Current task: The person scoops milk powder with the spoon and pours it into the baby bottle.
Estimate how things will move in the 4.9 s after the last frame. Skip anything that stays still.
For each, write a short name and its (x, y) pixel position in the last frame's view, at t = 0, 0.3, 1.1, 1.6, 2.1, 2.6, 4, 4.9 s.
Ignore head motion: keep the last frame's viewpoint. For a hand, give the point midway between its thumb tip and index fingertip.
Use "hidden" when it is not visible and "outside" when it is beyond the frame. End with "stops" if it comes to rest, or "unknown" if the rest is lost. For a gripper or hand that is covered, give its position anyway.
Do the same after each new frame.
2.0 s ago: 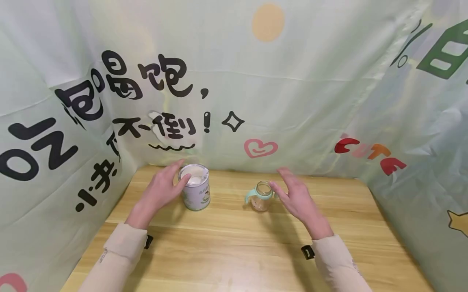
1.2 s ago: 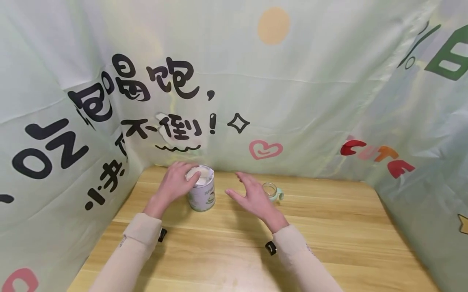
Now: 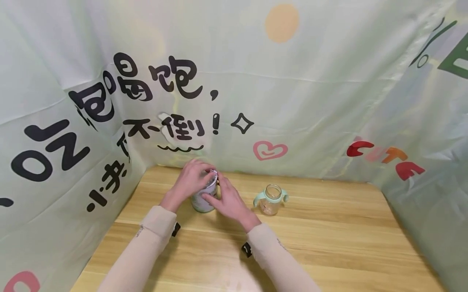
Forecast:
white plastic measuring spoon: hidden hidden hidden (199, 176) (197, 176) (196, 176) (197, 171) (208, 166)
left hand: (219, 172) (218, 173) (207, 173) (202, 169) (198, 166) (191, 166) (184, 164) (195, 159)
right hand: (213, 182) (212, 181) (212, 180) (212, 180) (212, 180) (212, 180) (217, 179) (236, 175)

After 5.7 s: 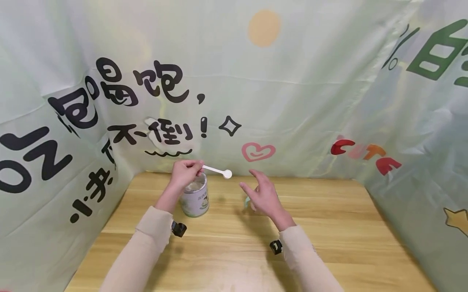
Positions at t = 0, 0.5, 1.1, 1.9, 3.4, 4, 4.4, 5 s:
white plastic measuring spoon: (218, 171) (228, 172) (240, 174) (251, 179) (255, 184) stops
left hand: (206, 163) (217, 164) (229, 165) (241, 170) (247, 176) (248, 181) (246, 183) (246, 185)
right hand: (249, 177) (262, 180) (268, 188) (268, 195) (268, 195) unknown

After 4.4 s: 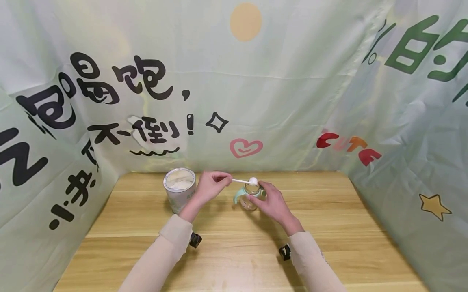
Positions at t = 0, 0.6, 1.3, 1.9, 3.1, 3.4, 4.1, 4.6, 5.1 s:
white plastic measuring spoon: (245, 182) (246, 182) (244, 179) (244, 182) (229, 175) (220, 174) (197, 174) (183, 173) (173, 174)
left hand: (235, 179) (235, 182) (233, 178) (233, 177) (217, 168) (207, 167) (184, 169) (168, 169) (158, 170)
right hand: (257, 190) (257, 190) (257, 190) (257, 190) (253, 187) (249, 184) (236, 181) (221, 180) (206, 181)

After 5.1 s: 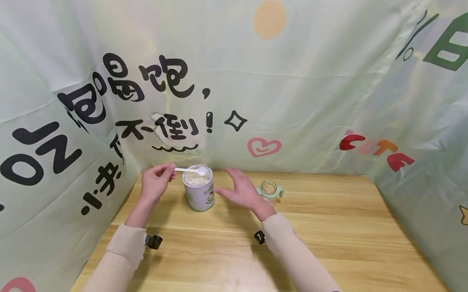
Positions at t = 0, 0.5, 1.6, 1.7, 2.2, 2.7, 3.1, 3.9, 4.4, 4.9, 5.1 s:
white plastic measuring spoon: (192, 170) (186, 171) (190, 172) (191, 173) (192, 176) (192, 178) (192, 181) (191, 180) (189, 178) stops
left hand: (178, 166) (172, 167) (183, 171) (184, 172) (187, 176) (189, 179) (189, 180) (190, 179) (188, 175) (184, 171) (182, 170)
right hand: (223, 179) (211, 179) stops

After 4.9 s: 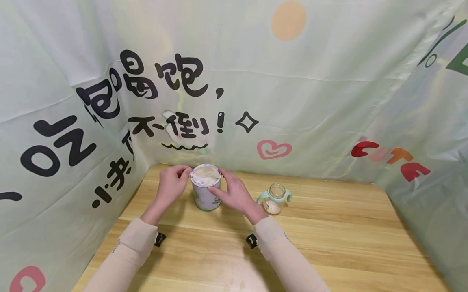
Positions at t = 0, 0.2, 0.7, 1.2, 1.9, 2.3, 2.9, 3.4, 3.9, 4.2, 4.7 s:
white plastic measuring spoon: (197, 178) (196, 177) (199, 175) (198, 173) (202, 169) (211, 168) (225, 168) (232, 169) (241, 171) (246, 172) (257, 175)
left hand: (194, 170) (191, 169) (187, 170) (186, 170) (188, 167) (197, 165) (211, 165) (219, 165) (229, 166) (234, 167) (246, 170)

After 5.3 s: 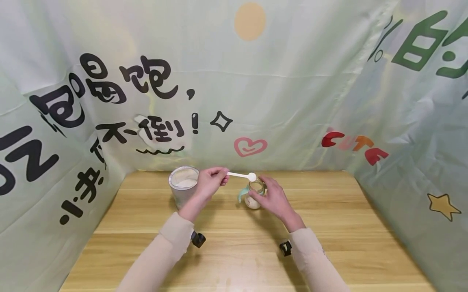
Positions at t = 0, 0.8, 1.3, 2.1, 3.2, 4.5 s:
left hand: (232, 171) (235, 173) (238, 175) (238, 179) (239, 181) (233, 175)

